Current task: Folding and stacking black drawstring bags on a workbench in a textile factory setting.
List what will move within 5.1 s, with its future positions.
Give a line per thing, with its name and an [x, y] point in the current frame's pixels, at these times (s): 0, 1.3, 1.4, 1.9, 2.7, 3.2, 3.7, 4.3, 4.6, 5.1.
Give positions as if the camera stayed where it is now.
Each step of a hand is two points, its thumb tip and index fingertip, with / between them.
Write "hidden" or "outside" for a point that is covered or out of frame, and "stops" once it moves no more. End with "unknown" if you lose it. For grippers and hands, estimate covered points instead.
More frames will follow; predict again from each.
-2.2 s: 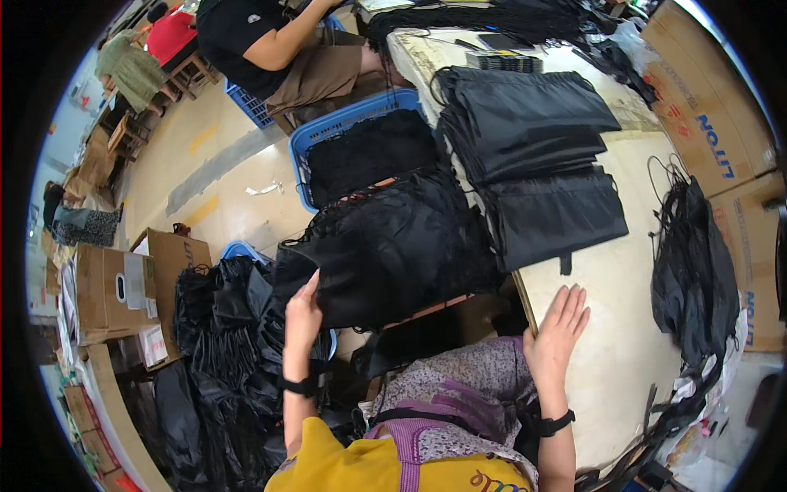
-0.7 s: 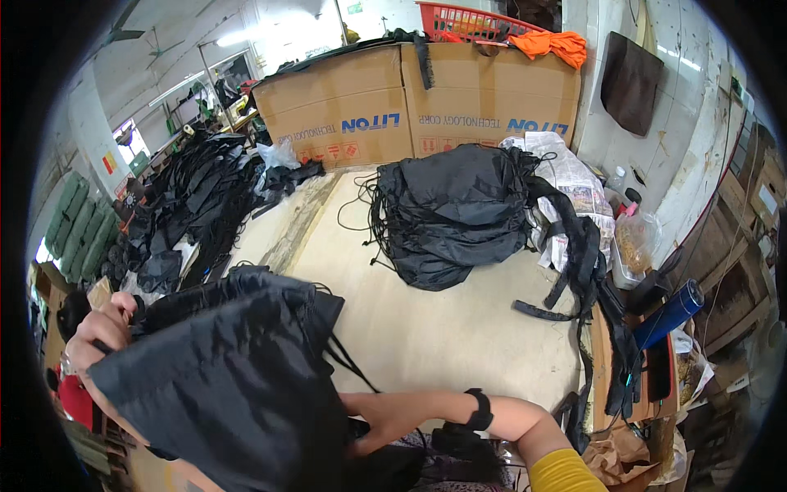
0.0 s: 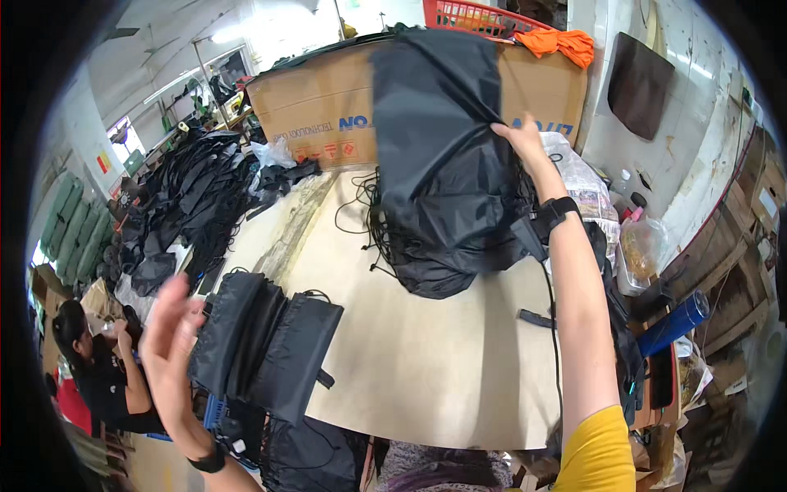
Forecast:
black drawstring bag: [439, 141] [390, 202] stops
large bundle of black drawstring bags: [314, 455] [314, 455] [314, 455] [314, 455] [295, 449] stops
left hand: [183, 324]/[176, 286] outside outside [297, 467]/[273, 465] [333, 464]/[329, 462] [312, 458]/[287, 455] [329, 463]/[320, 461] [321, 459]/[307, 459] [323, 458]/[311, 453] [305, 468]/[298, 464]
right hand: [485, 130]/[504, 119] [391, 372]/[381, 323] [382, 418]/[359, 370] [375, 421]/[348, 375] [382, 425]/[350, 378] unknown

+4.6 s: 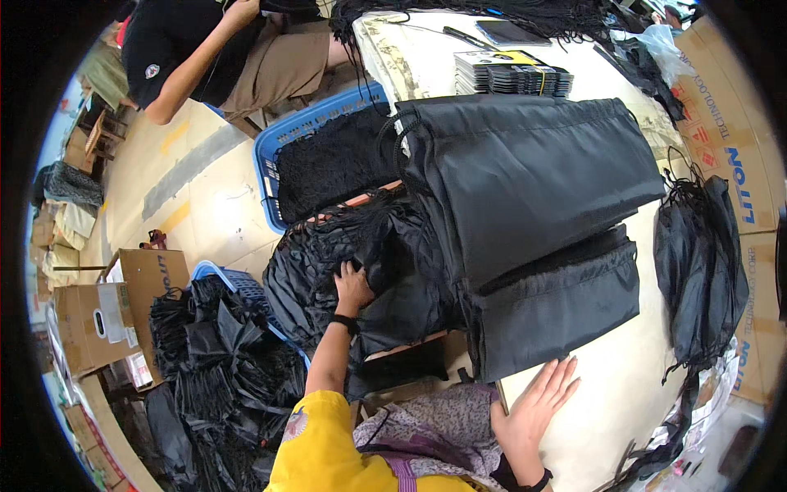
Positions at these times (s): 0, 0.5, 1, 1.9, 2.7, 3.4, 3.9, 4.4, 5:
large bundle of black drawstring bags: [366, 271] [374, 290] [372, 308] [372, 296] [335, 291] [348, 391] [328, 416] outside hidden
left hand: [365, 287]/[360, 271] [346, 295]/[343, 281] [360, 270]/[359, 257] [337, 270]/[330, 268] [301, 273]/[298, 261] [275, 432]/[272, 416] [242, 455]/[256, 440] unknown
right hand: [499, 403]/[557, 361] [486, 387]/[542, 347] [481, 352]/[523, 318] [570, 472]/[585, 447] outside [335, 430]/[300, 406] [301, 419]/[275, 400] outside unknown

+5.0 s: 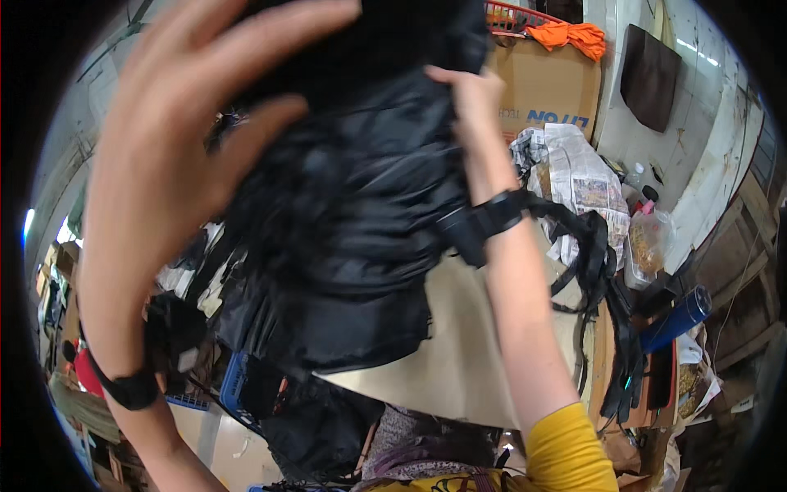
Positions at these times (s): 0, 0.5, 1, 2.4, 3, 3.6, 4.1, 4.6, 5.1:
large bundle of black drawstring bags: [350, 160] [480, 201] [496, 170] stops
small stack of black drawstring bags: hidden [431, 253] [446, 263] [408, 340] [420, 345] [453, 175] [494, 169] stops
left hand: [235, 87]/[341, 8] [344, 334]/[350, 299] [431, 221]/[436, 246] [323, 395]/[315, 373] [355, 400]/[358, 379] [340, 214]/[308, 172] [292, 389]/[300, 387] [359, 448]/[353, 453] [379, 369]/[370, 380]
right hand: [428, 70]/[443, 60] [520, 174]/[539, 155] [457, 313]/[461, 268] [480, 252]/[501, 228] [459, 328]/[463, 322] [513, 122]/[519, 114] [426, 291]/[412, 257] [371, 387]/[349, 349] [379, 382]/[357, 343]

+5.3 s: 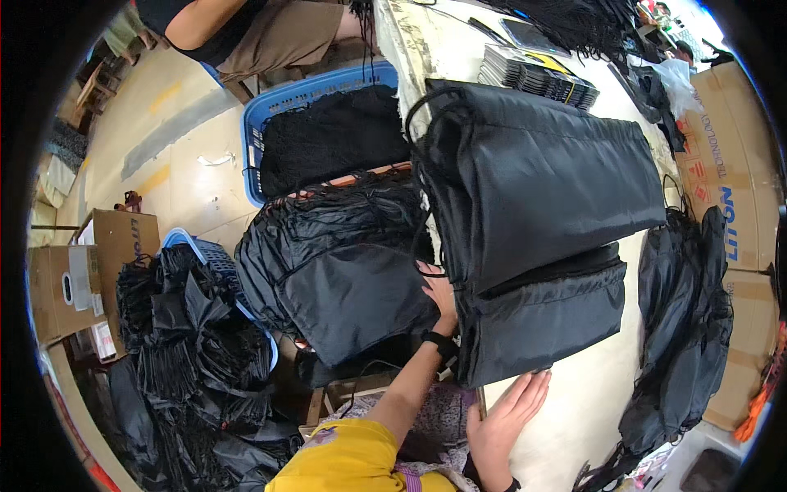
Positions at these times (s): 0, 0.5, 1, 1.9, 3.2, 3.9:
bunch of black drawstring bags: [357, 299] [359, 291] [368, 288] [365, 291] [365, 237] [202, 313]
left hand: [462, 274]/[427, 262] [424, 292]/[416, 276] [468, 266]/[445, 254] [443, 259]/[424, 248] [364, 298]/[335, 284] [169, 412]/[148, 377]
right hand: [481, 403]/[531, 373] [481, 402]/[532, 374] [490, 404]/[538, 373] [480, 402]/[534, 375] [479, 390]/[531, 364] [334, 398]/[333, 373]

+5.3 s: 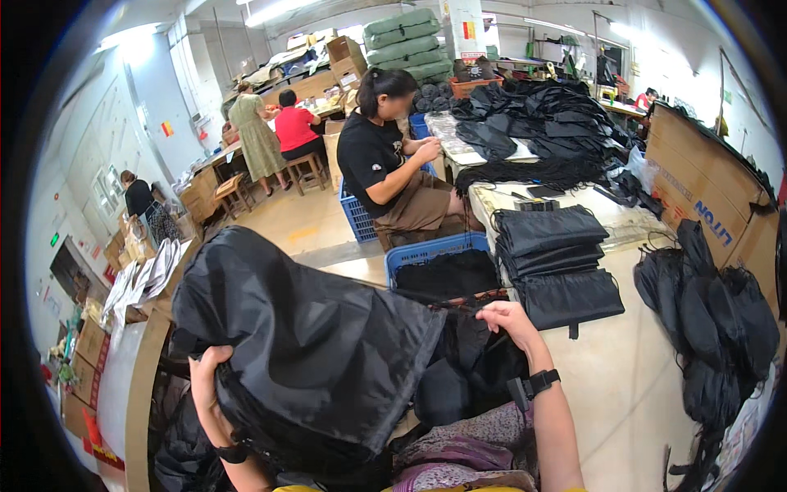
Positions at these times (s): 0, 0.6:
bunch of black drawstring bags: [307, 344] [322, 329]
left hand: [222, 353]/[212, 325] [259, 331]/[252, 315]
right hand: [481, 317]/[479, 321] [501, 287]/[493, 293]

